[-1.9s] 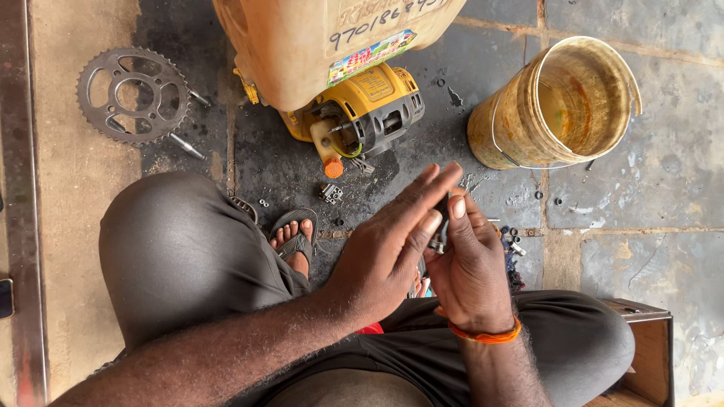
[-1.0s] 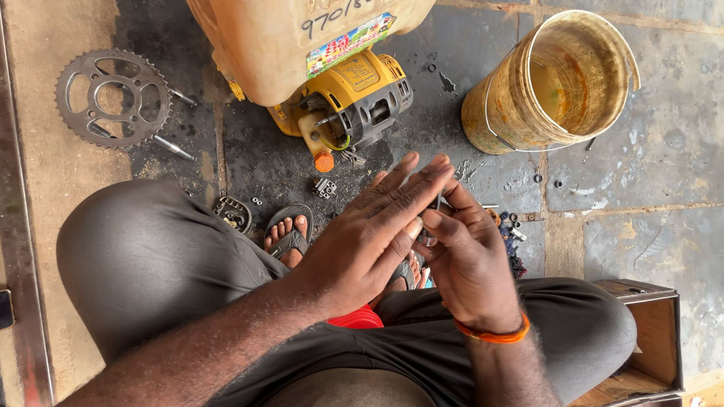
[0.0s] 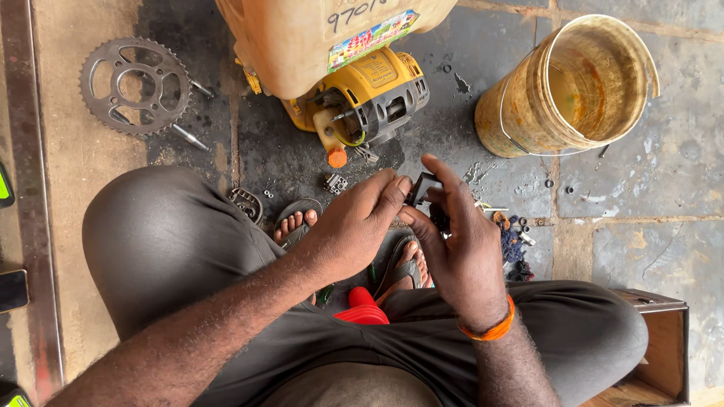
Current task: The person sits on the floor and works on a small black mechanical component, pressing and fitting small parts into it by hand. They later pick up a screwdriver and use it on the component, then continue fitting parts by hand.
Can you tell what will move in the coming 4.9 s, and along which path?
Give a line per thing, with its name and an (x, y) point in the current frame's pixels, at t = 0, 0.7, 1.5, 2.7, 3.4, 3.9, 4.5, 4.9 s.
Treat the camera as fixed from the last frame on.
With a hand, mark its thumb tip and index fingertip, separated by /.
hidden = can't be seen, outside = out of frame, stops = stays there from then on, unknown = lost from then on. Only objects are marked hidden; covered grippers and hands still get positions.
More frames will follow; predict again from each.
black plastic carburetor housing: (428, 194) (421, 202) (400, 183) (384, 176) (390, 177) (396, 184) (402, 184) (404, 185)
small round black rotor with metal pin: hidden hidden (457, 181) (439, 197) (422, 205) (410, 203) (402, 196) (403, 194)
left hand: (403, 183)/(400, 198) (405, 181)/(422, 208) (389, 166)/(392, 190) (372, 158)/(379, 178) (378, 162)/(379, 186) (384, 167)/(387, 190) (390, 167)/(395, 196) (390, 167)/(400, 197)
right hand: (402, 214)/(433, 159) (418, 197)/(426, 175) (466, 188)/(452, 170) (458, 201)/(441, 174) (436, 206)/(427, 186) (429, 211)/(428, 192) (416, 210)/(420, 191) (411, 212)/(419, 193)

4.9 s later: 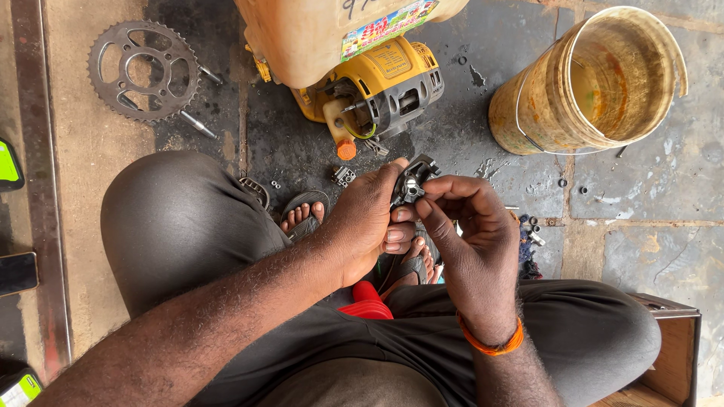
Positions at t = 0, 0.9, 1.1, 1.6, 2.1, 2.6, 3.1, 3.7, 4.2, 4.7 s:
small round black rotor with metal pin: (413, 191) (413, 189) (413, 188) (415, 190) (433, 195) (419, 195) (437, 195) (439, 194) (432, 193) (417, 193)
right hand: (421, 209)/(430, 190) (413, 210)/(427, 187) (415, 209)/(425, 192) (424, 205)/(428, 191) (445, 206)/(440, 182) (433, 205)/(442, 192) (457, 208)/(449, 172) (453, 213)/(447, 171) (441, 215)/(443, 179) (425, 213)/(437, 192)

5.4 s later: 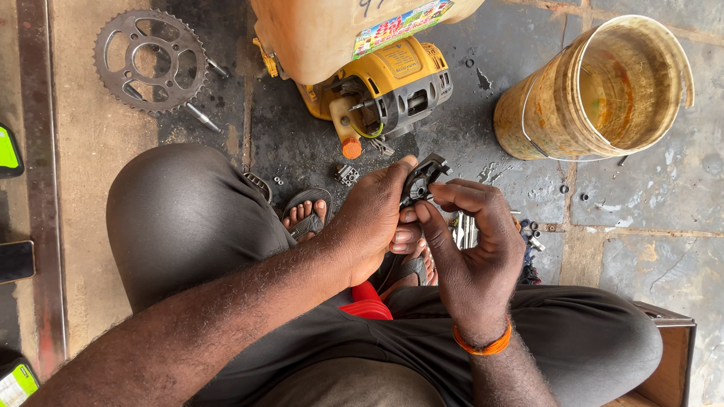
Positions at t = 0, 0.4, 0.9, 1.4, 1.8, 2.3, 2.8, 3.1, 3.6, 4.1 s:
left hand: (412, 162)/(415, 197) (412, 161)/(416, 199) (411, 164)/(417, 199) (413, 163)/(419, 203) (413, 164)/(421, 200) (413, 169)/(418, 205) (417, 178)/(418, 211) (416, 173)/(418, 209) (417, 173)/(424, 216) (419, 175)/(423, 204)

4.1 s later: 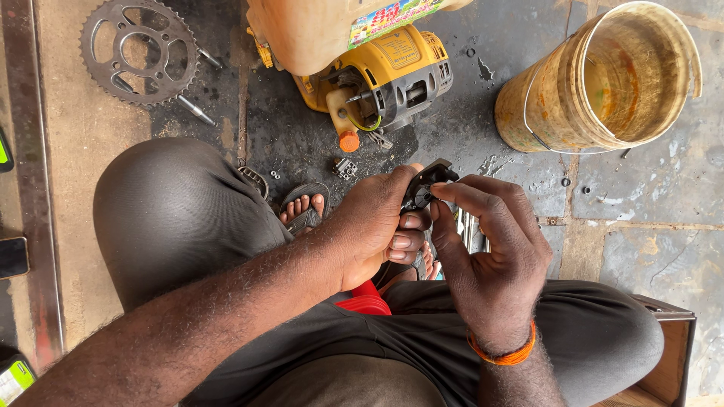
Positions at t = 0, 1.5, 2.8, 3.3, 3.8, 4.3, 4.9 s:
small round black rotor with metal pin: (424, 196) (424, 194) (423, 191) (424, 192) (425, 191) (494, 186) hidden
left hand: (418, 170)/(422, 200) (418, 167)/(422, 199) (424, 159)/(421, 196) (424, 159)/(420, 200) (425, 157)/(422, 198) (421, 152)/(419, 189) (429, 169)/(432, 208)
right hand: (436, 211)/(444, 188) (436, 209)/(442, 185) (436, 210)/(445, 185) (439, 210)/(450, 188) (437, 209)/(450, 192) (501, 212)/(509, 188) (443, 202)/(439, 186)

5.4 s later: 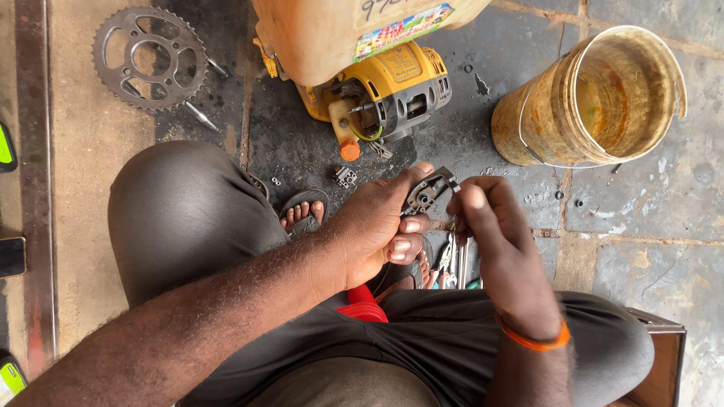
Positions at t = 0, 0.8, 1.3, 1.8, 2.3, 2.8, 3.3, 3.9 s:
black plastic carburetor housing: (428, 192) (404, 168) (415, 175) (418, 178) (422, 179) stops
small round black rotor with metal pin: hidden (417, 208) (431, 203) (423, 194) stops
left hand: (427, 168)/(426, 204) (401, 143)/(399, 173) (409, 150)/(406, 188) (410, 153)/(412, 188) (413, 152)/(416, 189) (416, 155)/(418, 194) stops
right hand: (472, 194)/(456, 195) (432, 212)/(420, 195) (451, 205)/(444, 190) (441, 210)/(443, 186) (429, 211)/(437, 191) (430, 210)/(441, 194) (430, 213)/(443, 191) (446, 208)/(439, 187)

